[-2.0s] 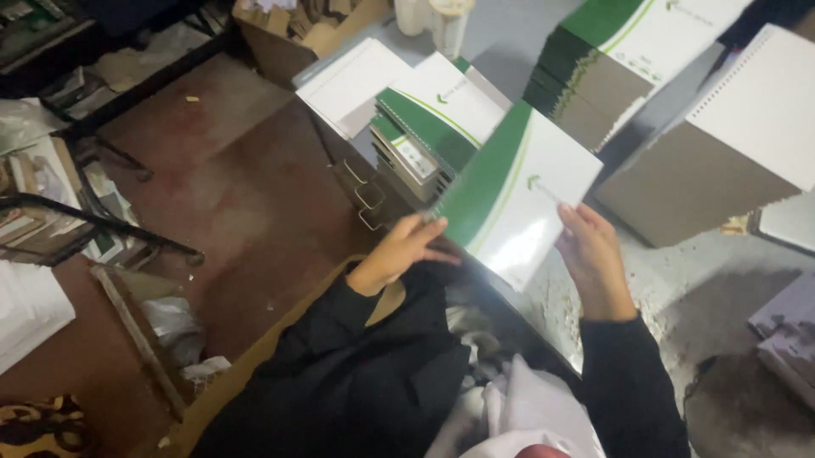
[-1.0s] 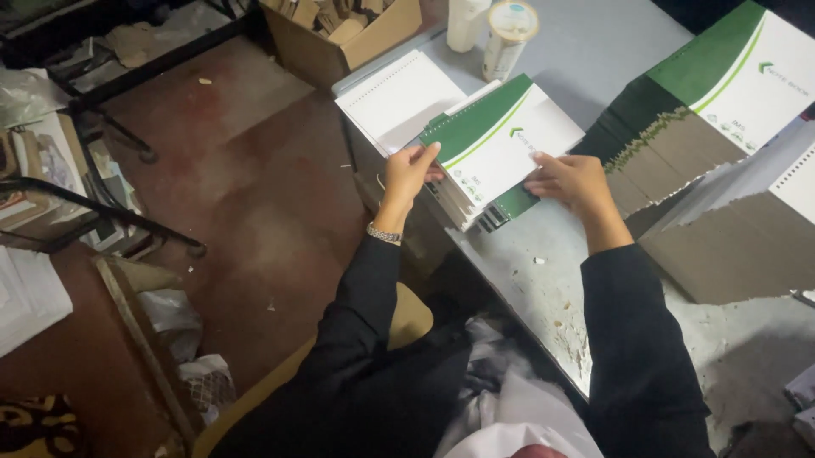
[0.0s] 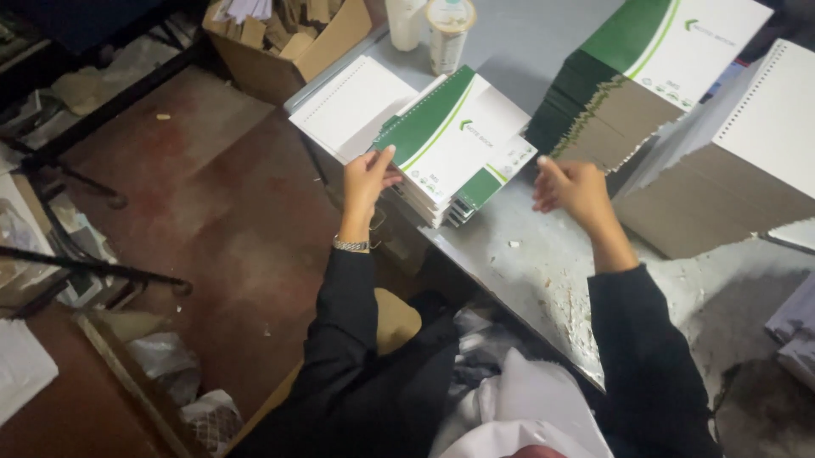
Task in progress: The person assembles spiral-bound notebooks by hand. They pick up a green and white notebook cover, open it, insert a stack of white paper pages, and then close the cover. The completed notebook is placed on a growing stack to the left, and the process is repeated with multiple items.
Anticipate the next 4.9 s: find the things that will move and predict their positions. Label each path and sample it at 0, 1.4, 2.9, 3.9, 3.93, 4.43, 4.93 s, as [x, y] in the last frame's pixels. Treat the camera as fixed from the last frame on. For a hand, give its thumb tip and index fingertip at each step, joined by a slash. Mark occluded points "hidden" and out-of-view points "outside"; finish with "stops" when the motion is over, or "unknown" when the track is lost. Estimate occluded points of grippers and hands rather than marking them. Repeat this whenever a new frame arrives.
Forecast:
green and white notebook cover: [675, 36] [685, 52] [590, 293] [670, 320] [672, 320] [687, 323] [709, 325]
white punched back cover: [779, 112] [779, 112] outside outside stops
left hand: [390, 148]/[391, 155] [631, 111]/[664, 93] [525, 313]/[516, 279] [596, 339]/[601, 317] [596, 339]/[601, 317] [597, 337]/[602, 317] [603, 312]/[618, 313]
right hand: [536, 159]/[532, 183] [747, 433]/[736, 423] [746, 415]/[731, 416] outside outside outside unknown

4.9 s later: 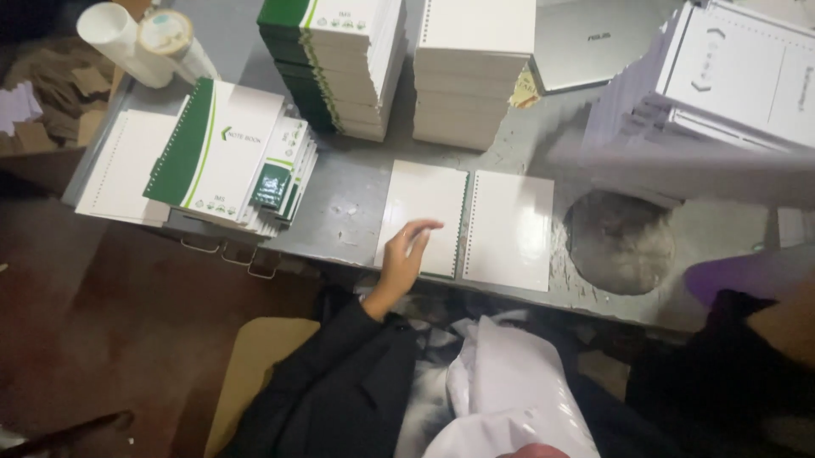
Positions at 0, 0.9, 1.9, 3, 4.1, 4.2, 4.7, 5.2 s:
white punched back cover: [508, 230] [508, 230] [499, 233] [496, 237] [523, 218] stops
bundle of white punched pages: [645, 134] [503, 216] [655, 254] [637, 241] [536, 249] stops
left hand: [428, 231]/[442, 225] [468, 217]/[466, 209] [469, 248]/[470, 193] [456, 223]/[449, 213] [494, 235]/[486, 217] [494, 237]/[489, 220] [485, 234]/[487, 220] [480, 230]/[489, 221]

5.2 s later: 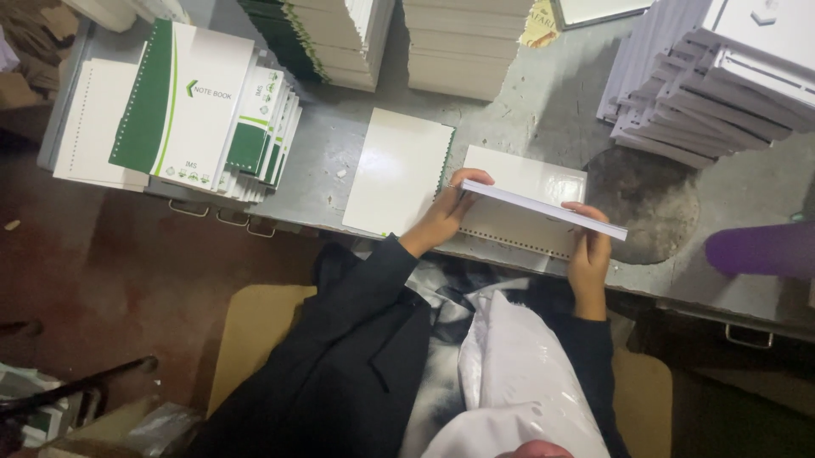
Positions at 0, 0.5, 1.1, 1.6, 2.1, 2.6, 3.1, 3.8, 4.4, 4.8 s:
bundle of white punched pages: [541, 214] [542, 221] [540, 188] [536, 193] [531, 194] stops
left hand: [477, 191]/[487, 180] [476, 195]/[485, 190] [481, 184]/[470, 160] [479, 188]/[469, 165] [475, 195]/[466, 165] stops
right hand: [583, 225]/[576, 208] [588, 224]/[578, 215] [580, 222]/[589, 202] [572, 219]/[587, 205] [575, 225]/[581, 204] [573, 226]/[586, 203] [572, 221]/[579, 198] [574, 226]/[594, 209] [576, 226]/[596, 210] [572, 225]/[605, 202]

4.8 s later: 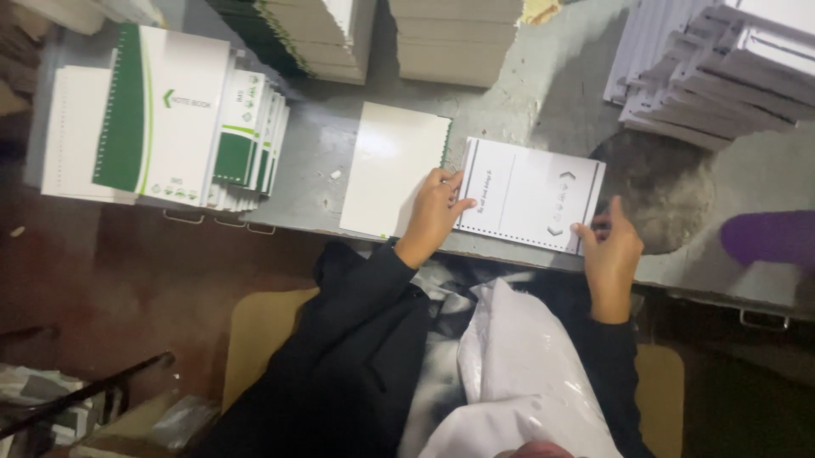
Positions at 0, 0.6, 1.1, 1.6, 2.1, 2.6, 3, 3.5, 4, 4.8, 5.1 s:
green and white notebook cover: [395, 170] [395, 170] [395, 170] [395, 170] [398, 172] [432, 152] [521, 181] [528, 191] stops
left hand: [474, 203]/[460, 173] [445, 223]/[440, 187] [461, 240]/[455, 213] [448, 236]/[438, 207] [377, 209]/[344, 177] [310, 191]/[309, 161] [428, 199]/[429, 185] [460, 205]/[454, 190] stops
right hand: [577, 225]/[611, 200] [558, 228]/[582, 204] [584, 239]/[592, 217] [578, 247]/[602, 223] [388, 248]/[381, 232] [492, 214]/[485, 195] [590, 218]/[603, 199] [581, 225]/[597, 204] stops

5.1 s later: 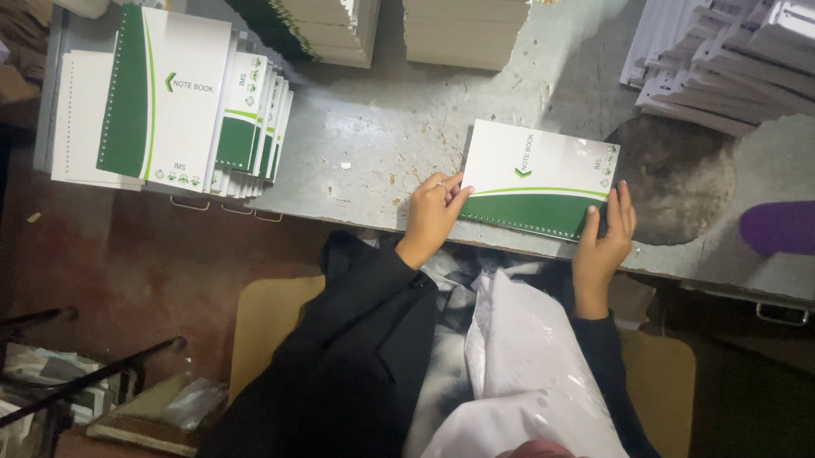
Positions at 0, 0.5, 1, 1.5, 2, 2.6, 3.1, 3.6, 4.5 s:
green and white notebook cover: [536, 181] [537, 183] [536, 183] [526, 204] [524, 214] stops
left hand: [470, 191]/[462, 177] [466, 190]/[459, 181] [462, 194]/[461, 191] [450, 210]/[451, 209] [446, 230]/[446, 216] [445, 231]/[447, 216] [446, 231]/[447, 216] [446, 231]/[447, 216] [441, 223]/[442, 215]
right hand: [594, 210]/[611, 189] [610, 223]/[605, 208] [615, 233]/[603, 219] [596, 258]/[588, 242] [586, 270]/[585, 250] [585, 272]/[585, 251] [562, 278]/[586, 253] [563, 277]/[583, 255] [576, 287]/[597, 269]

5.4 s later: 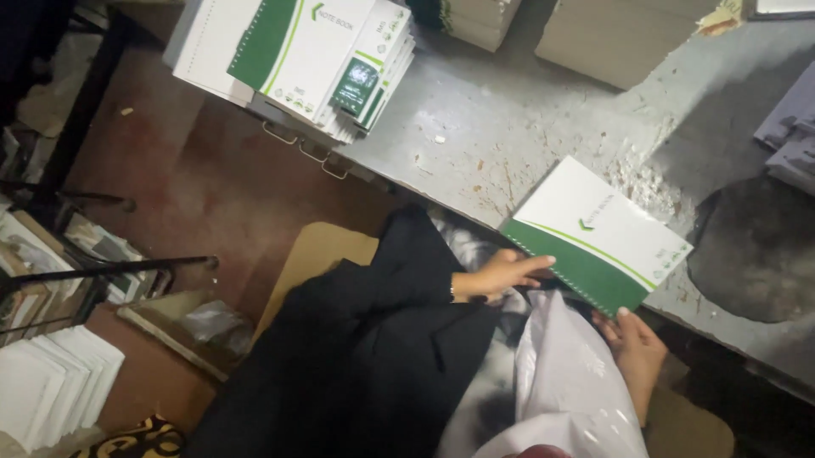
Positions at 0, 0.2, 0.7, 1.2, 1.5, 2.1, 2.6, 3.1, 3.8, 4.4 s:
green and white notebook cover: [595, 238] [579, 250] [548, 186] [334, 21] outside outside outside outside outside outside
left hand: [552, 261]/[551, 268] [535, 265]/[539, 259] [478, 217]/[478, 212] [247, 33]/[251, 39] [210, 19]/[209, 36] [263, 103]/[223, 22] [265, 99]/[231, 35] [299, 95]/[240, 18] [337, 92]/[274, 14] [259, 46]/outside
right hand: [620, 311]/[616, 311] [613, 317]/[607, 306] [592, 249]/[612, 277] [393, 57]/[401, 47] [375, 41]/[396, 34] [422, 5]/outside [435, 8]/[445, 5] [399, 29]/[403, 18] [471, 9]/[484, 13] [413, 26]/[418, 12]

